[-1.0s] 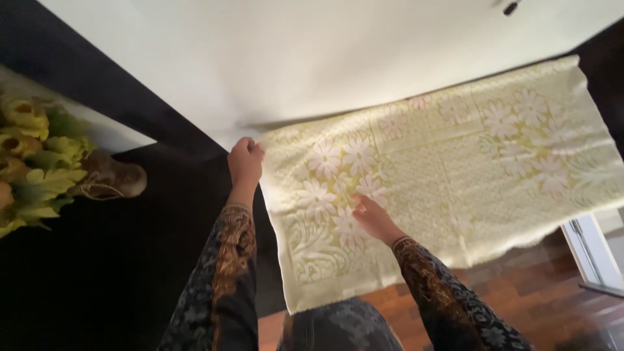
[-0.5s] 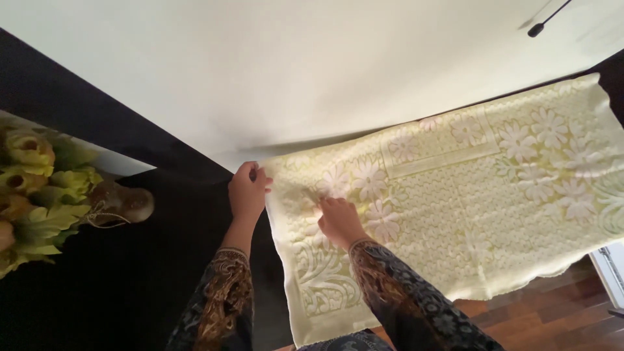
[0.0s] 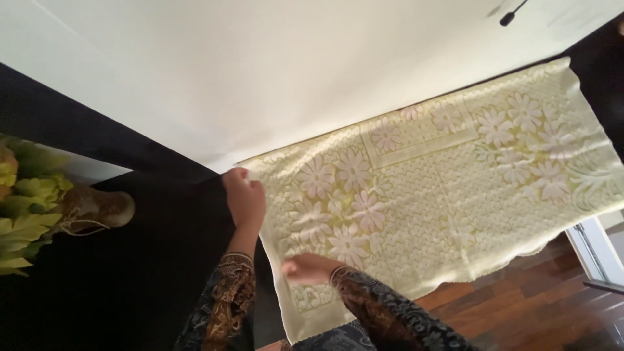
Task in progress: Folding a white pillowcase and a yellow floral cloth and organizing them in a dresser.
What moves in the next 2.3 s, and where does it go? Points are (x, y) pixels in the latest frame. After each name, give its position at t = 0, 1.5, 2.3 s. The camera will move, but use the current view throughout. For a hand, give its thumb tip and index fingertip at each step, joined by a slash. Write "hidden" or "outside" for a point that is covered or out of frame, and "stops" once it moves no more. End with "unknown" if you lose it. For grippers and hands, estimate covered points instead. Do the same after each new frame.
yellow floral cloth: (429, 195) (424, 205) (407, 207)
left hand: (254, 181)/(249, 172) (261, 197)/(249, 176) (278, 253)/(264, 240)
right hand: (292, 279)/(284, 273) (343, 233)/(337, 205) (468, 203)/(487, 195)

